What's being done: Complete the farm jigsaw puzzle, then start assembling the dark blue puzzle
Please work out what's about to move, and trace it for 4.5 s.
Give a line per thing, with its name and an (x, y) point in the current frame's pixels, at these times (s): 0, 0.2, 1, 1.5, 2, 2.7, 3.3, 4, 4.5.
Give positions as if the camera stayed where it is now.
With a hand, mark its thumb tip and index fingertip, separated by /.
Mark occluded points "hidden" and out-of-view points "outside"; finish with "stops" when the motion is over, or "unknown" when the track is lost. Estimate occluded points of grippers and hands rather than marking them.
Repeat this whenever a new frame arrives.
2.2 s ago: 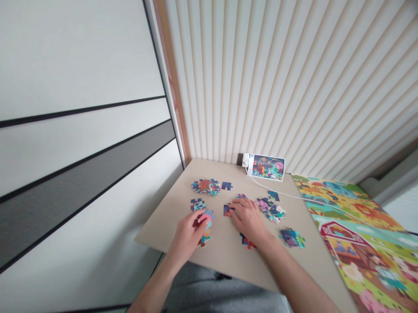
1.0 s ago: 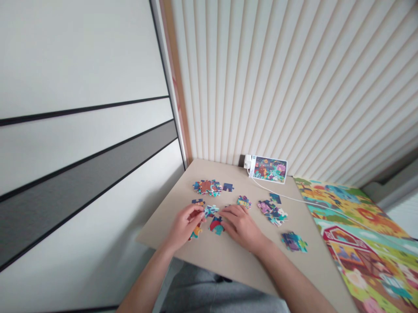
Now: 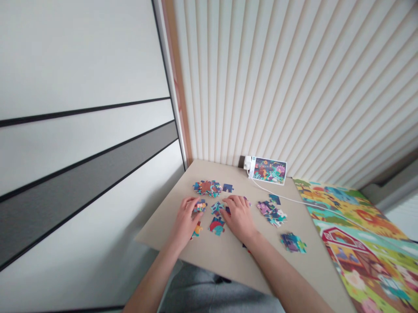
blue puzzle piece with orange and pink marks: (201, 206) (205, 208) (225, 204) (227, 212) (215, 221) (218, 188) (212, 182) hidden hidden
orange and brown puzzle piece: (196, 230) (196, 230) (196, 230) (193, 230) (203, 224) hidden hidden hidden hidden
pile of colorful puzzle pieces: (208, 189) (208, 189) (208, 189) (208, 189) (208, 189) (208, 189) (206, 182) (202, 181) (202, 178)
left hand: (200, 211)/(201, 199) (202, 212)/(204, 203) (191, 236)/(196, 216) (191, 239)/(193, 223) (210, 224)/(211, 216) (214, 188)/(221, 184) (211, 188)/(215, 178) (208, 187)/(210, 178) (211, 183)/(214, 176)
right hand: (223, 209)/(223, 202) (219, 212)/(217, 206) (232, 202)/(230, 209) (232, 204)/(231, 211) (220, 217)/(219, 212) (235, 205)/(231, 206) (233, 207)/(230, 211) (237, 206)/(234, 209) (267, 215)/(265, 205)

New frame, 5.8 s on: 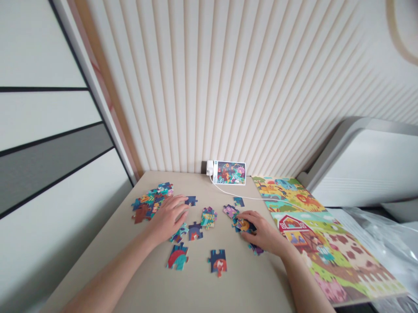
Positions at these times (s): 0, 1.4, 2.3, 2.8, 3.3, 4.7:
left hand: (186, 212)/(191, 209) (179, 213)/(180, 213) (181, 233)/(172, 232) (177, 244)/(181, 227) (179, 240)/(178, 227) (197, 225)/(197, 219)
right hand: (245, 232)/(236, 217) (244, 218)/(240, 212) (243, 219)/(239, 215) (249, 213)/(245, 211) (239, 227)/(236, 217) (246, 227)/(244, 211)

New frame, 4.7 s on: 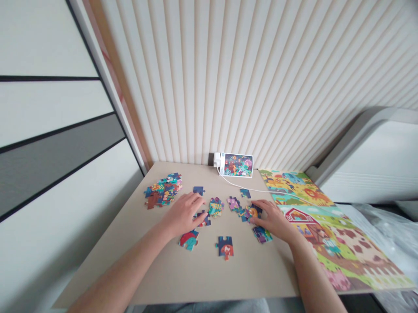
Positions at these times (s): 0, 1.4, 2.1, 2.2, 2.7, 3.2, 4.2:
green and yellow puzzle piece: (215, 209) (211, 212) (210, 210) (209, 210) (210, 210) (210, 211) (211, 221)
white and teal puzzle piece: hidden (254, 210) (261, 208) (262, 207) (267, 208) stops
left hand: (206, 213)/(205, 207) (208, 218)/(214, 209) (207, 215)/(212, 207) (207, 215)/(212, 207) (208, 216)/(213, 208) (207, 218)/(213, 209) (209, 227)/(214, 217)
right hand: (252, 218)/(250, 202) (253, 216)/(249, 204) (262, 208)/(261, 200) (264, 206)/(264, 199) (238, 212)/(235, 202) (238, 210)/(235, 205) (240, 213)/(236, 201)

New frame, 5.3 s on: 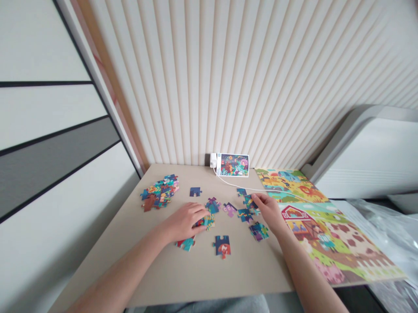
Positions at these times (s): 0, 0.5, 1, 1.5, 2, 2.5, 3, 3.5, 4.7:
dark blue puzzle piece with yellow fish: (250, 202) (249, 200) (248, 203) (246, 204) (246, 205) (245, 206) (253, 199) (242, 205) (243, 204)
blue and teal puzzle piece: (212, 206) (212, 206) (212, 206) (213, 207) (208, 205) (206, 213) (195, 198) (197, 196) (208, 215)
left hand: (207, 227)/(212, 217) (207, 227)/(212, 218) (207, 217)/(212, 210) (211, 214)/(211, 203) (204, 200)/(209, 192) (205, 203)/(208, 196) (191, 192)/(194, 190) (190, 193)/(194, 191) (189, 210)/(195, 203)
right hand: (253, 196)/(249, 199) (254, 195)/(249, 193) (251, 197)/(249, 195) (252, 201)/(249, 198) (251, 201)/(248, 198) (251, 202)/(248, 199) (257, 195)/(256, 192) (248, 201)/(246, 199) (248, 200)/(246, 198)

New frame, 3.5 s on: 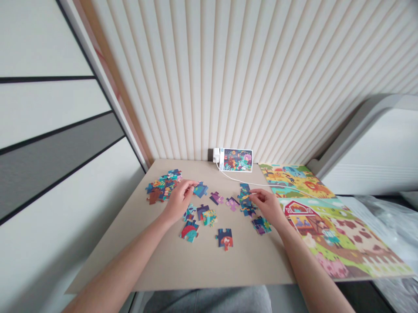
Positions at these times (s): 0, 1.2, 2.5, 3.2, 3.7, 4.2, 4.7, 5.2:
green and yellow puzzle piece: (209, 217) (209, 217) (209, 217) (212, 213) (194, 221) (252, 279) (279, 248) (277, 253)
blue and teal puzzle piece: (201, 190) (211, 209) stops
left hand: (193, 187)/(197, 185) (192, 204)/(198, 197) (206, 221)/(213, 208) (207, 220)/(212, 208) (192, 220)/(197, 207) (239, 268)/(248, 246) (222, 259)/(227, 243) (223, 263)/(232, 253)
right hand: (251, 196)/(249, 193) (251, 194)/(249, 192) (254, 203)/(255, 197) (261, 232)/(255, 222) (261, 228)/(256, 217) (247, 254)/(241, 233) (276, 242)/(274, 230) (275, 245)/(271, 238)

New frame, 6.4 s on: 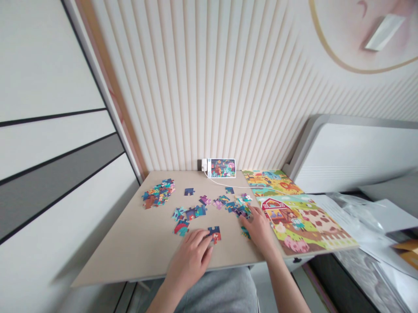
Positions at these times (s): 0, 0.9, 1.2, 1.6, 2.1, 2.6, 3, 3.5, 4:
teal seaweed puzzle piece: hidden (239, 210) (239, 210) (238, 210) (242, 213) (251, 214) (207, 234) (189, 242) (190, 242)
left hand: (209, 247)/(216, 238) (210, 247)/(216, 237) (210, 247)/(217, 237) (209, 247)/(216, 237) (211, 247)/(217, 235) (211, 248)/(217, 233) (201, 244)/(204, 228) (181, 243)/(184, 233) (183, 230)/(188, 215)
right hand: (244, 215)/(247, 205) (245, 218)/(244, 208) (242, 218)/(239, 209) (244, 215)/(243, 210) (245, 220)/(245, 208) (253, 214)/(253, 213) (207, 241)/(207, 240) (217, 235)/(210, 233) unknown

